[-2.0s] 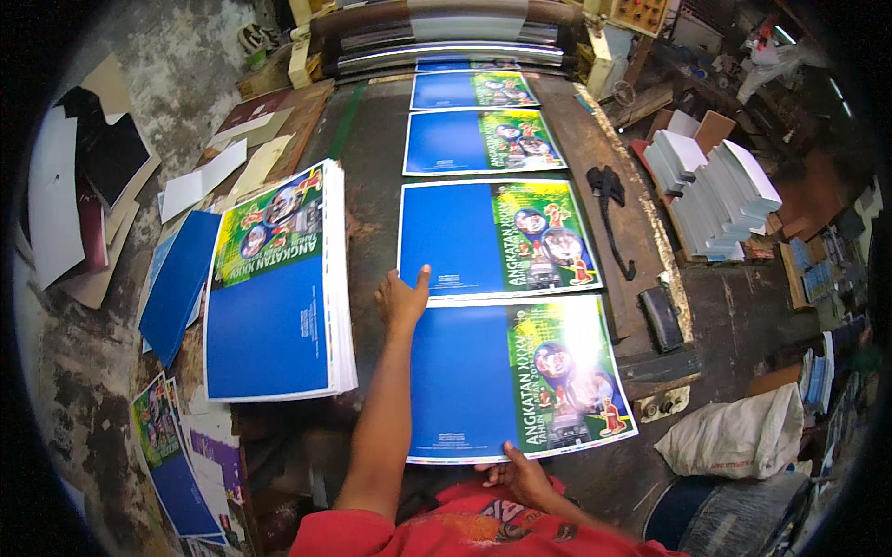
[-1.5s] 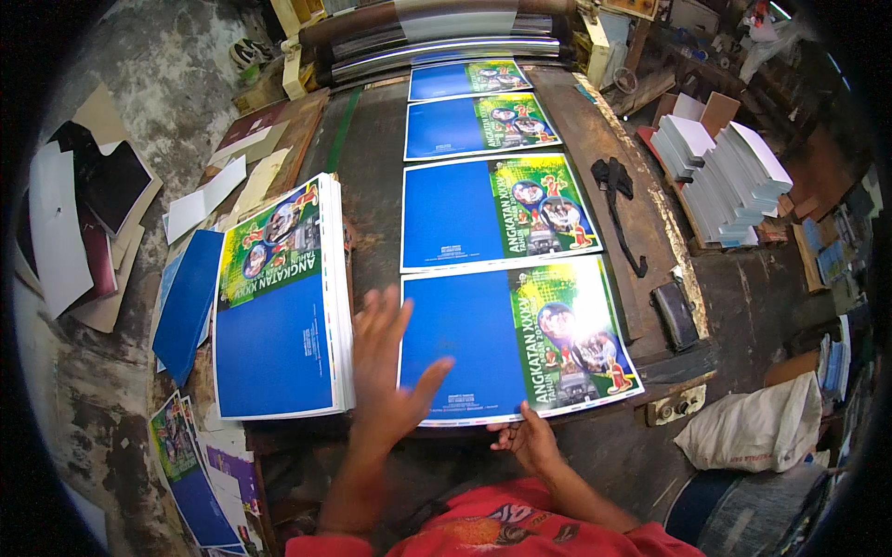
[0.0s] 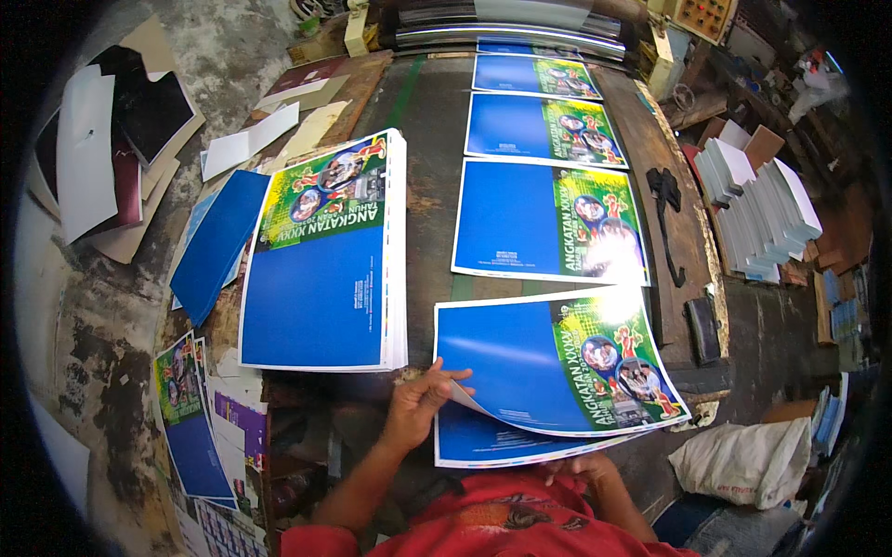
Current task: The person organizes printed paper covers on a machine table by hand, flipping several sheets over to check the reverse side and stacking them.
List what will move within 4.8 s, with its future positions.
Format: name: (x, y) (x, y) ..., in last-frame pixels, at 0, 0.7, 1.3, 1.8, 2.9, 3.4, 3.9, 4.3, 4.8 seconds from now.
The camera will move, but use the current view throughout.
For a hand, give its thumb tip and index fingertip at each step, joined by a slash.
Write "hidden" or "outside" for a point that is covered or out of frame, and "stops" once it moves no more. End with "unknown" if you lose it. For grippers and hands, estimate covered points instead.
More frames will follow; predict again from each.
blue and green printed cover: (516, 443) (550, 264) (545, 79) stops
blue and green printed cover: (557, 362) (560, 355) (556, 356) (557, 369) (557, 135) stops
blue and green printed cover: hidden hidden hidden hidden (440, 268) (547, 342) (544, 359) (564, 336) (560, 295)
blue and green printed cover: hidden hidden hidden hidden (300, 242) (300, 242) (333, 251) (344, 253) (454, 321)
left hand: (449, 387)/(462, 390) (451, 389)/(462, 394) (456, 420)/(456, 406) (376, 370)/(361, 346) (403, 412)/(412, 401) (390, 363)/(358, 330) (352, 329)/(341, 326) (330, 351)/(328, 342) (352, 414)/(363, 406)
right hand: (571, 461)/(547, 440) (572, 387)/(556, 381) (555, 416)/(539, 422) (550, 428)/(525, 436) (577, 357)/(549, 351) (560, 403)/(548, 407) (557, 420)/(537, 431) (557, 388)/(527, 392) (558, 400)/(551, 380)

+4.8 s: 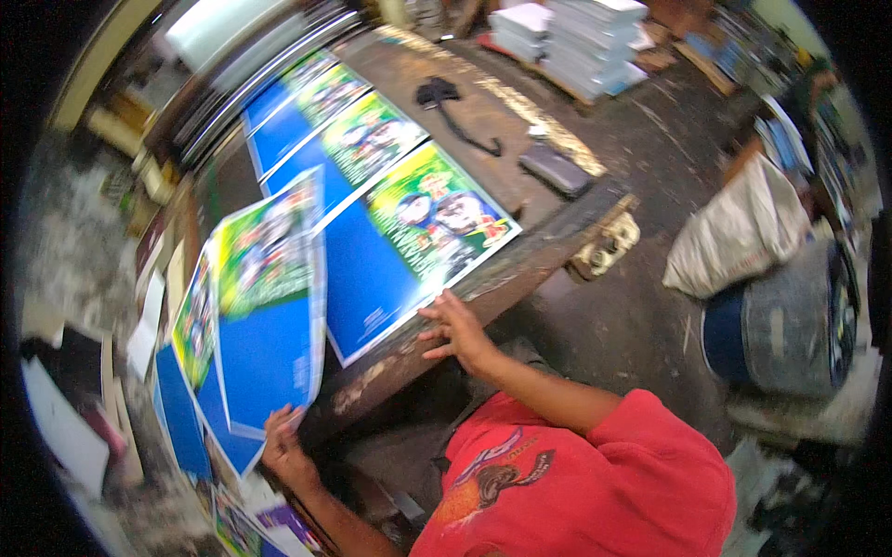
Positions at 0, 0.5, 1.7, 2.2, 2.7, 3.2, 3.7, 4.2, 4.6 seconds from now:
blue and green printed cover: (272, 299) (431, 331) (464, 339) stops
blue and green printed cover: (202, 355) (202, 355) (202, 355) (332, 502) (418, 493) (517, 379) (479, 366) (468, 304) (468, 304)
blue and green printed cover: hidden hidden hidden hidden (343, 527) (343, 527) (422, 482) (497, 426) (505, 407)
left hand: (282, 423)/(296, 416) (300, 412)/(257, 395) (341, 481)/(328, 469) (379, 496)/(367, 487) (449, 512)/(443, 504) (428, 486)/(392, 479) (472, 464)/(456, 451) (489, 518)/(475, 502) (526, 391)/(481, 391)
right hand: (437, 299)/(435, 292) (466, 367)/(463, 377) (623, 290)/(624, 285) (645, 293)/(648, 291) (566, 385)/(547, 375) (519, 415)/(507, 423) (479, 415)/(471, 406) (509, 429)/(503, 433) (537, 461)/(532, 469)

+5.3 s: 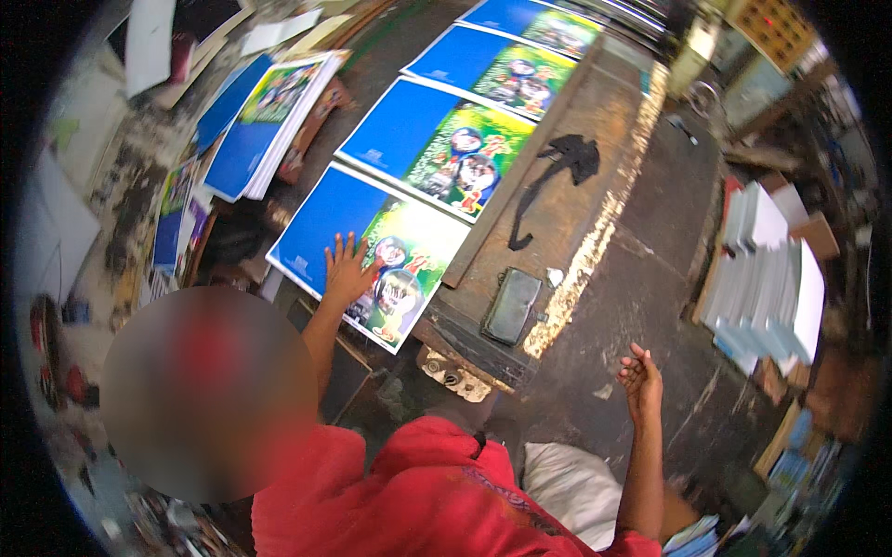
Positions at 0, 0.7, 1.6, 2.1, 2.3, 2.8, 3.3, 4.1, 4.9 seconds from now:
blue and green printed cover: (369, 255) (397, 200) hidden hidden hidden hidden hidden hidden hidden
white-backed laminated cover strip: hidden hidden hidden (588, 2) (588, 2) (588, 2) (562, 9) (546, 23) (588, 25)
left hand: (380, 263)/(362, 240) (434, 191)/(394, 205) (722, 57)/(712, 61) (715, 73)/(708, 81) (731, 81)/(727, 91) (732, 94)/(731, 105) (728, 107)/(728, 119) (736, 119)/(736, 130) (743, 144)/(738, 158)
right hand: (650, 353)/(632, 348) (706, 402)/(697, 413) (708, 96)/(702, 101) (640, 34)/(635, 42) (626, 33)/(622, 46) (587, 41)/(589, 57) (577, 36)/(577, 38) (578, 30)/(576, 33) (600, 12)/(598, 13)

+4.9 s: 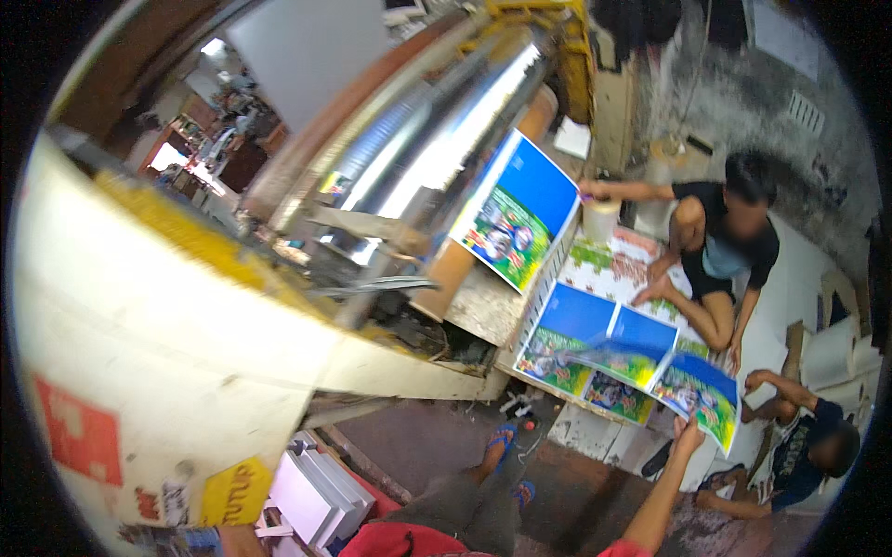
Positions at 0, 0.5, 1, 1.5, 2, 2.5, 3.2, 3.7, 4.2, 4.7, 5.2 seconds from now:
white-backed laminated cover strip: (658, 376) (441, 457) (260, 341) (210, 292) (224, 58) (306, 11) (330, 25) stops
blue and green printed cover: hidden hidden (305, 66) (305, 66) (305, 66) (294, 57) (281, 91) (335, 113) (296, 73) stops
blue and green printed cover: hidden hidden hidden hidden hidden hidden (297, 57) (297, 57) (297, 51) (295, 91) (304, 97)
left hand: (252, 467)/(269, 465) (182, 357)/(210, 348) (183, 283)/(192, 284) (209, 275)/(214, 277) (233, 110)/(237, 106) (273, 73)/(276, 72) (249, 74)/(258, 64) (260, 65)/(265, 63) (256, 63)/(260, 64) (252, 72)/(260, 65) (254, 65)/(259, 62)
right hand: (695, 414)/(696, 411) (411, 525)/(437, 508) (245, 391)/(255, 395) (202, 289)/(207, 295) (215, 80)/(219, 75) (273, 48)/(275, 43) (281, 93)/(283, 97) (343, 110)/(349, 109) (306, 93)/(318, 94) (295, 91)/(297, 94) (330, 105)/(341, 102)

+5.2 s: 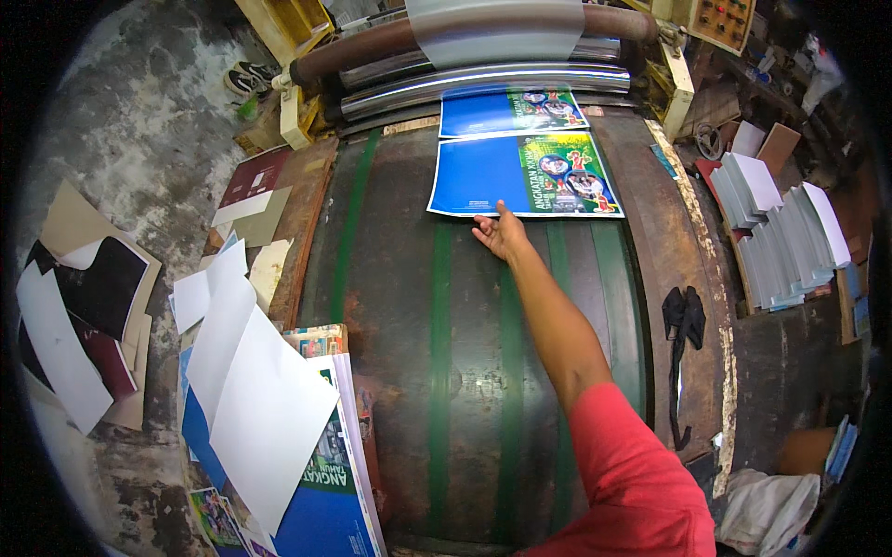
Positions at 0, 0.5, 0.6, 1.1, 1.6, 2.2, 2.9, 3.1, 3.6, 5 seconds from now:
blue and green printed cover: (523, 175) (489, 235) (489, 235) (489, 235) (489, 235) (489, 235) (489, 235) (489, 235) hidden hidden
blue and green printed cover: (323, 480) (323, 480) (323, 485) (325, 485) (527, 290) (527, 189) (495, 285) stops
blue and green printed cover: hidden hidden hidden hidden (318, 501) (297, 485) (523, 320) (528, 274) (483, 366) (483, 366)
blue and green printed cover: hidden hidden hidden hidden hidden hidden (323, 506) (320, 513) (294, 536) outside
blue and green printed cover: hidden hidden hidden hidden hidden hidden hidden hidden (344, 520) outside
right hand: (501, 202)/(485, 210) (489, 368)/(468, 381) (499, 391)/(478, 402) (448, 543)/(438, 530) (493, 335)/(485, 343) (512, 216)/(503, 222) (494, 334)/(494, 344) (504, 284)/(497, 293) (480, 386)/(461, 377) (479, 520)/(479, 523)

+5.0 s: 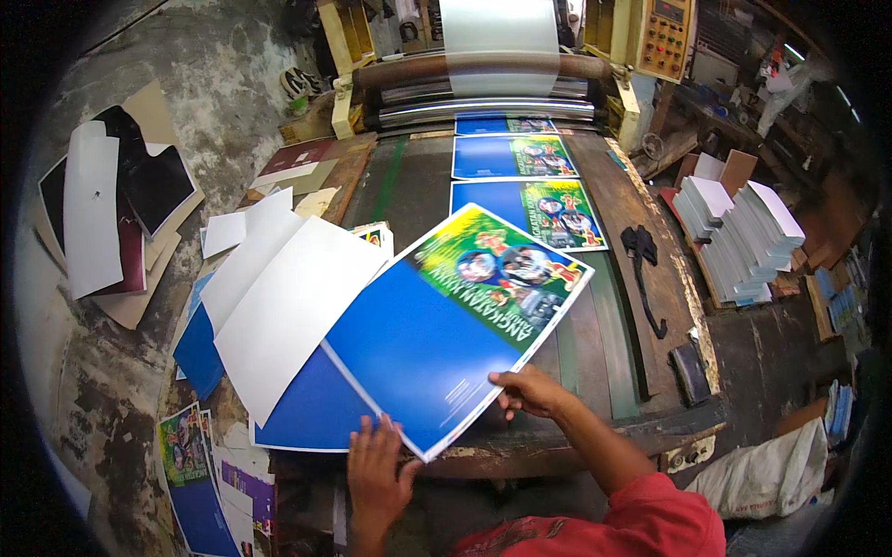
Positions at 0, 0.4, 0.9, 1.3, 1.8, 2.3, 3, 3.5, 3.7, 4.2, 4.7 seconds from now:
white-backed laminated cover strip: (290, 299) (290, 299) (290, 299) (290, 299) (290, 299) (290, 299) (290, 299) (288, 298) (295, 295) (272, 311) hidden
blue and green printed cover: (453, 327) (540, 306) (520, 324) stops
blue and green printed cover: (314, 397) (314, 397) (334, 395) (538, 400) (535, 372) (511, 293) stops
blue and green printed cover: hidden hidden hidden (335, 364) (335, 364) (327, 374) (520, 393) (533, 391) (530, 385) (461, 508) (461, 508)
left hand: (408, 462)/(404, 432) (379, 453)/(378, 439) (386, 459)/(387, 457) (471, 547)/(466, 536) (463, 548)/(457, 537) (366, 447)/(363, 435) (359, 407)/(327, 370) (335, 338)/(311, 315) (275, 333)/(230, 324) (187, 359)/(171, 355) (130, 540)/(110, 523)
right hand: (495, 370)/(494, 383) (521, 338)/(511, 348) (520, 335)/(502, 343) (522, 427)/(508, 435) (533, 403)/(514, 407) (551, 529)/(554, 514) (526, 442)/(515, 452) (544, 428)/(520, 440) (547, 416)/(530, 422) (534, 507)/(471, 489) outside

